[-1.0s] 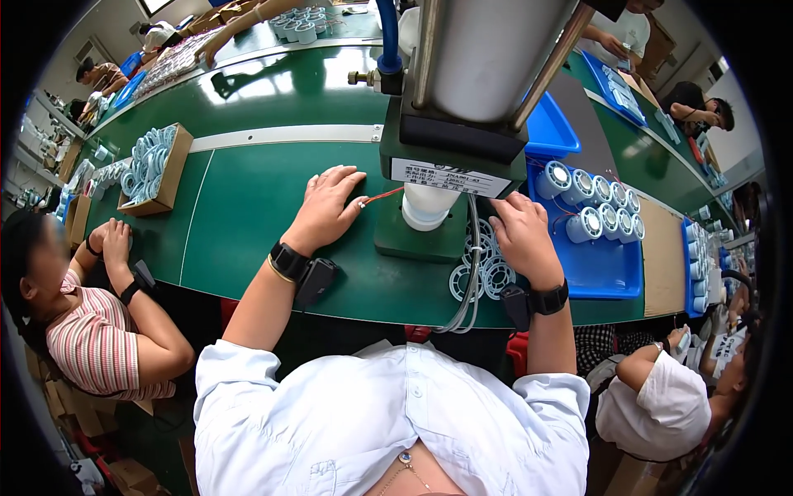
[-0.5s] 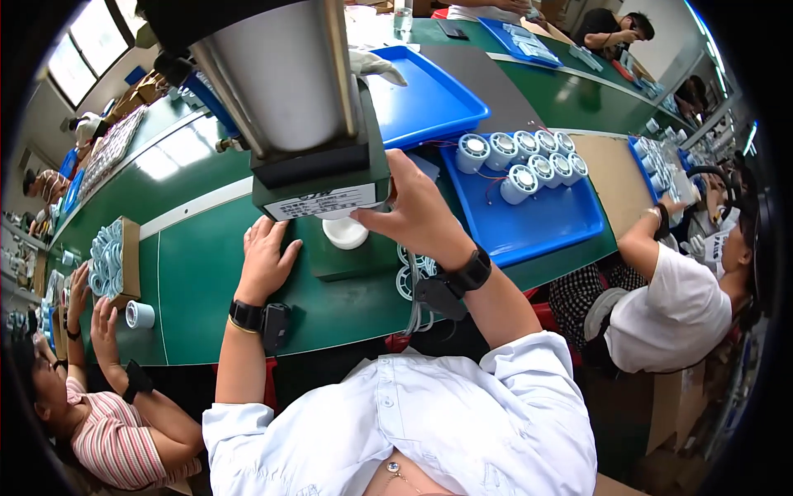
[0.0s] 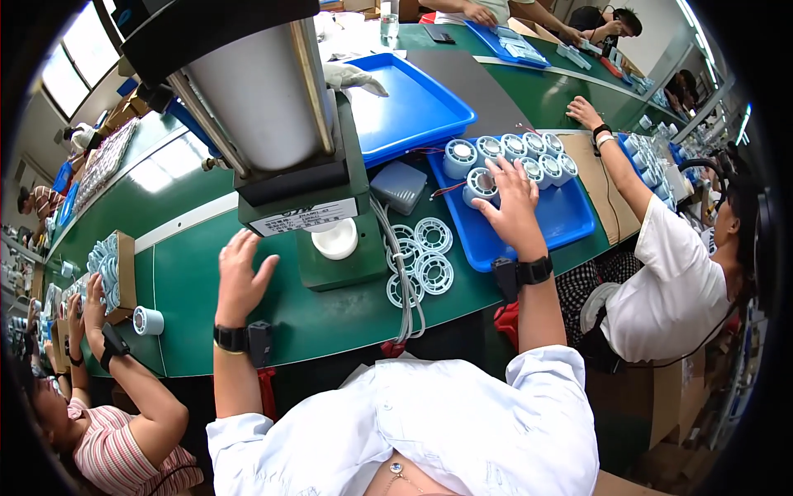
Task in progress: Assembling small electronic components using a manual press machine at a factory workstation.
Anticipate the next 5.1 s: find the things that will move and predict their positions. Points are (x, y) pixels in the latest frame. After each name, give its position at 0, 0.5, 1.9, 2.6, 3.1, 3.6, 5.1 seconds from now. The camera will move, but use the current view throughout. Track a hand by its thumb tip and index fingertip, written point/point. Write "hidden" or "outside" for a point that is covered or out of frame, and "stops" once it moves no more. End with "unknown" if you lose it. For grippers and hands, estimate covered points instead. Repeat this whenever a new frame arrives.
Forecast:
light blue cylindrical motor housing with wires: (149, 321) (169, 308) (314, 241) (315, 243) (555, 196) (565, 195) (565, 195)
light blue cylindrical motor housing with wires: hidden hidden hidden hidden (137, 321) (137, 321) (334, 235)
left hand: (260, 258)/(250, 234) (174, 314)/(159, 283) (335, 251)/(322, 216) (295, 252)/(282, 224) unknown
right hand: (483, 200)/(491, 166) (454, 228)/(445, 211) (414, 212)/(407, 195) (334, 240)/(338, 208) (544, 200)/(561, 179) (511, 196)/(514, 172) (438, 213)/(430, 203)

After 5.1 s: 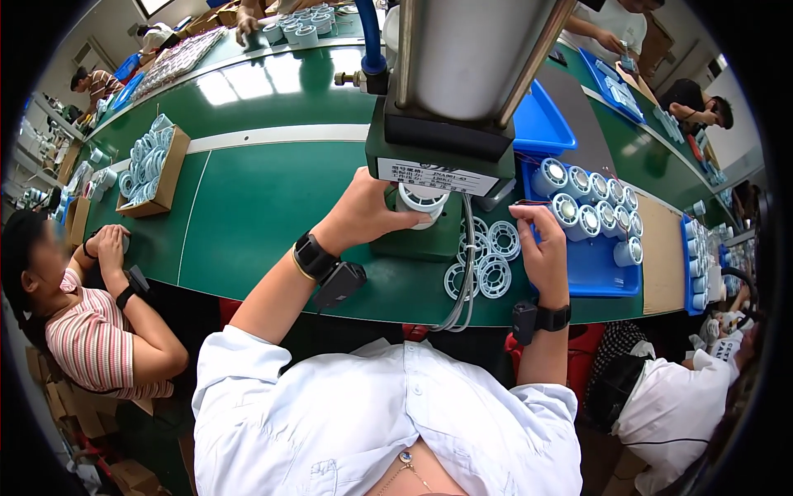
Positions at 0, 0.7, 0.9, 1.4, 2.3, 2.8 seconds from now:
light blue cylindrical motor housing with wires: (421, 205) (422, 204) (416, 204) (611, 248) (608, 256) (608, 256)
light blue cylindrical motor housing with wires: hidden hidden hidden (160, 227) (238, 212) (300, 204)
left hand: (423, 225)/(427, 181) (358, 207)/(355, 175) (350, 206)/(348, 177) (350, 208)/(349, 177) (183, 211)/(172, 199) (305, 230)/(289, 183)
right hand: (518, 222)/(513, 209) (451, 211)/(454, 182) (412, 213)/(424, 169) (599, 256)/(626, 237) (520, 231)/(517, 232) (515, 232)/(512, 231)

